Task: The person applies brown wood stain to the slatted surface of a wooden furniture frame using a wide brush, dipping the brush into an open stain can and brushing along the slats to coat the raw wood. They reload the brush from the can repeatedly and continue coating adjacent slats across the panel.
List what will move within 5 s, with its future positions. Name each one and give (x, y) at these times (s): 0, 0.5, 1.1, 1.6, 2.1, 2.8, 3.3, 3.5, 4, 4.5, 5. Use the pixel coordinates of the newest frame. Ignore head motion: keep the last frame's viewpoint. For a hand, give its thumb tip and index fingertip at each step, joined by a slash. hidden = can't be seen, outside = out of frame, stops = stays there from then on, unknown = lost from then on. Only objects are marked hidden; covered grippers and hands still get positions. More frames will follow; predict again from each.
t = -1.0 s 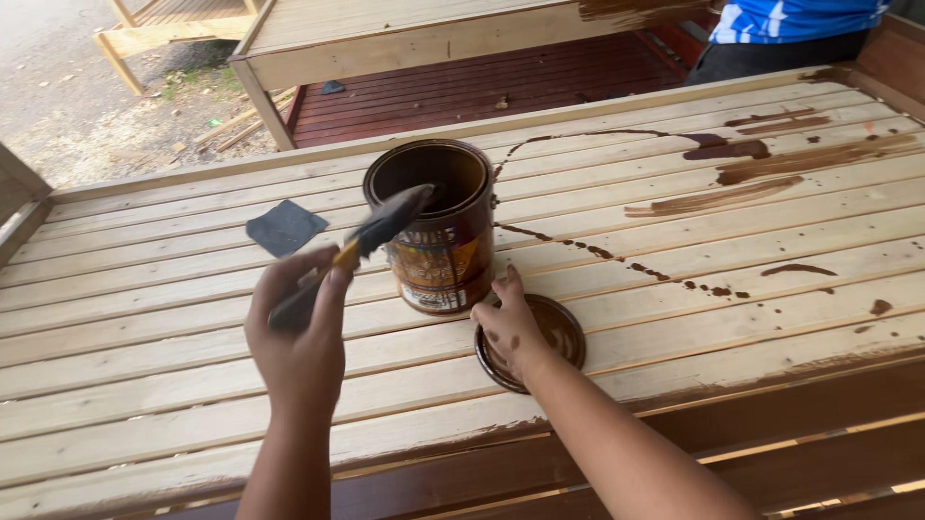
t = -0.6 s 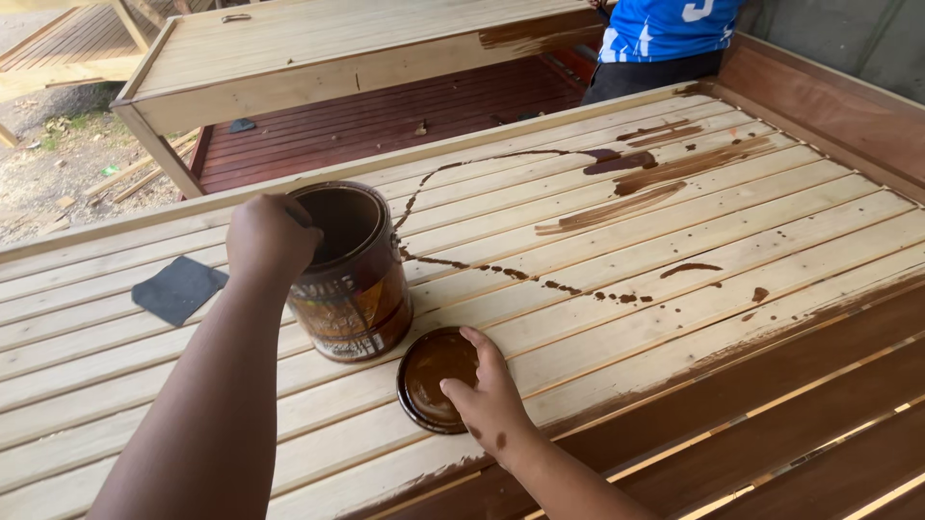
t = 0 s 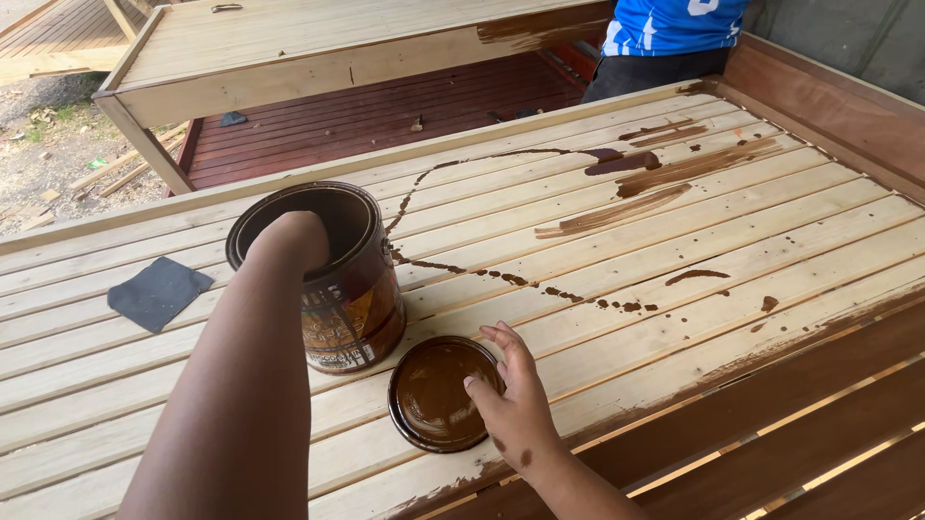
wide paintbrush with yellow and black handle: (267, 233) (251, 245) (238, 267) (371, 405) (380, 397) (403, 461) outside outside hidden hidden hidden
round stain can lid: (447, 393) (447, 393) (447, 393) (447, 393) (432, 381) (434, 451) outside outside outside hidden hidden
left hand: (341, 254)/(330, 247) (221, 213)/(218, 230) (143, 298)/(168, 309) (343, 397)/(347, 401) (387, 388)/(366, 396) (400, 467)/(393, 456) outside outside unknown
right hand: (473, 380)/(484, 330) (517, 386)/(527, 357) (509, 393)/(511, 382) (503, 380)/(498, 385) (493, 370)/(473, 372) (499, 391)/(438, 395) (459, 476)/(372, 488) outside outside unknown

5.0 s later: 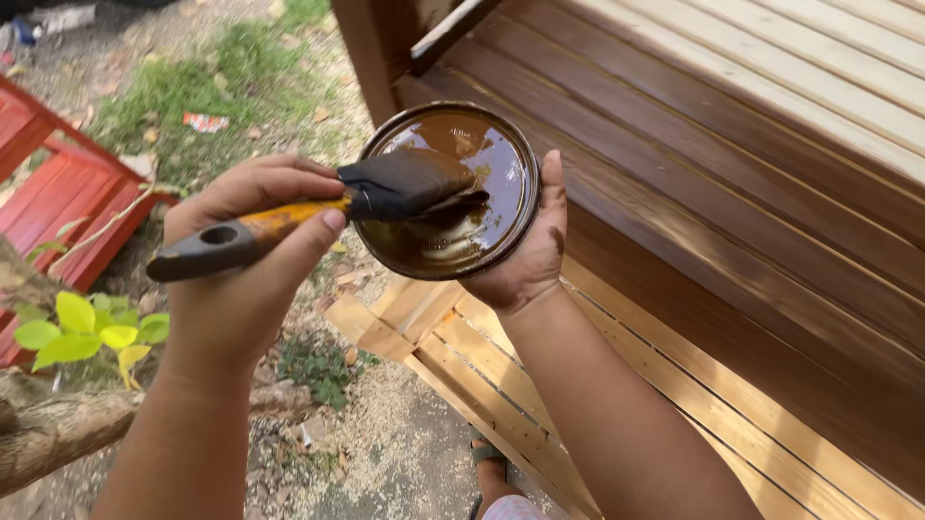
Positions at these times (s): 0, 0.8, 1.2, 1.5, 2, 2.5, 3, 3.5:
wide paintbrush with yellow and black handle: (325, 214) (103, 71) outside outside outside outside outside outside
round stain can lid: (445, 189) (288, 121) (262, 60) (272, 46) (284, 50) outside outside outside
left hand: (336, 221)/(333, 197) (74, 60)/(75, 53) outside outside outside outside outside outside
right hand: (562, 152)/(457, 136) (357, 83)/(284, 73) (322, 12)/(262, 7) (322, 3)/outside (358, 7)/(288, 8) outside outside outside

